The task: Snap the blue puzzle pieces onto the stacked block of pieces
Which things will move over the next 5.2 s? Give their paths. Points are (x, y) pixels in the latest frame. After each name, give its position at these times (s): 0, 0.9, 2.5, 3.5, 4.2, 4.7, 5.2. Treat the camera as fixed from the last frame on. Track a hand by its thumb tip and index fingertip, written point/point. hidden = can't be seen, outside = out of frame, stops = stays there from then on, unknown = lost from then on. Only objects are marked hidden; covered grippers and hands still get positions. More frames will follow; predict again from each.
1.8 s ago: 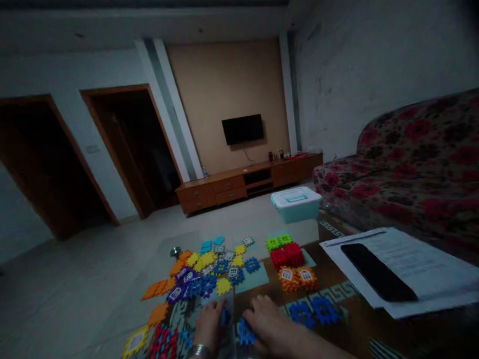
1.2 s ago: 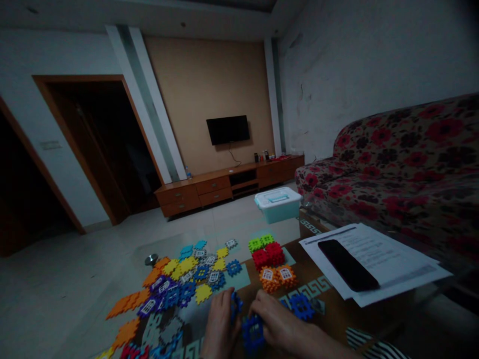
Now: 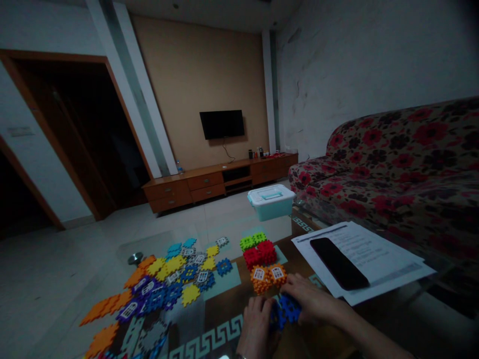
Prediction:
blue puzzle piece: (224, 266) (221, 270) (271, 294) (285, 300) hidden hidden hidden
blue puzzle piece: hidden hidden (192, 332) (244, 325) hidden hidden hidden
left hand: (273, 339)/(277, 305) (173, 310)/(174, 290) (196, 332)/(197, 318) (242, 344)/(247, 306) (276, 337)/(276, 301) (278, 328)/(275, 293) (265, 304)/(261, 281)
right hand: (302, 321)/(284, 300) (227, 290)/(213, 278) (277, 290)/(267, 285) (296, 316)/(281, 294) (300, 319)/(278, 298) (301, 314)/(278, 293) (306, 316)/(285, 284)

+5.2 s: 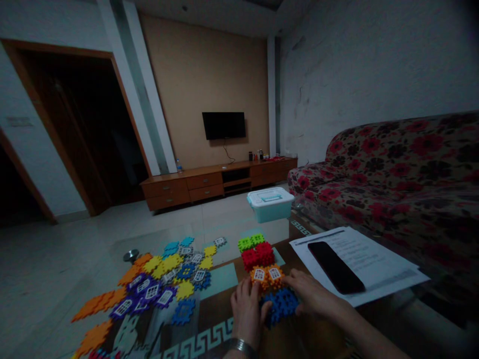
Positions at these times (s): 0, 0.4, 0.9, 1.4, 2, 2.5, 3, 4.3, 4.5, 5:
blue puzzle piece: (183, 311) (183, 311) (183, 311) (183, 311) (183, 311) (180, 316) (174, 331) (189, 342) (184, 343) (231, 300)
blue puzzle piece: hidden hidden hidden hidden (201, 283) (201, 283) (199, 288) (220, 304) (223, 307) (276, 284)
yellow puzzle piece: (185, 289) (185, 289) (185, 289) (185, 289) (185, 289) (185, 289) (185, 289) (214, 351) (222, 353) (222, 353)
left hand: (261, 305)/(258, 283) (258, 303)/(257, 282) (250, 292)/(259, 281) (254, 286)/(258, 284) (250, 298)/(255, 283) (195, 327)/(199, 304) (177, 345)/(192, 326) (183, 358)/(191, 324) (180, 356)/(184, 332) (229, 309)/(227, 284)
right hand: (302, 319)/(282, 286) (302, 323)/(281, 290) (300, 327)/(280, 292) (301, 324)/(281, 291) (300, 326)/(279, 291) (243, 333)/(230, 316) (201, 300)/(199, 285) (226, 328)/(211, 326) (231, 315)/(215, 296) (276, 273)/(271, 270)

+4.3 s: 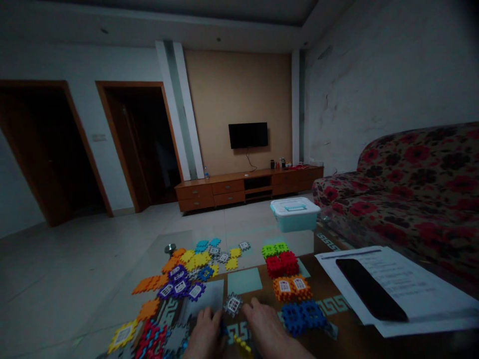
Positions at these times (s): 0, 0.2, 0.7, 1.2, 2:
blue puzzle piece: (221, 327) (218, 327) (259, 296) (298, 310) hidden
blue puzzle piece: (247, 300) (251, 303) (302, 291) (315, 302) hidden
left hand: (217, 340)/(221, 313) (214, 337)/(216, 318) (257, 305)/(255, 282) (297, 325)/(297, 301) (241, 329)/(248, 305)
right hand: (253, 323)/(239, 318) (258, 311)/(244, 292) (301, 280)/(297, 277) (316, 292)/(314, 288) (312, 294)/(311, 295)

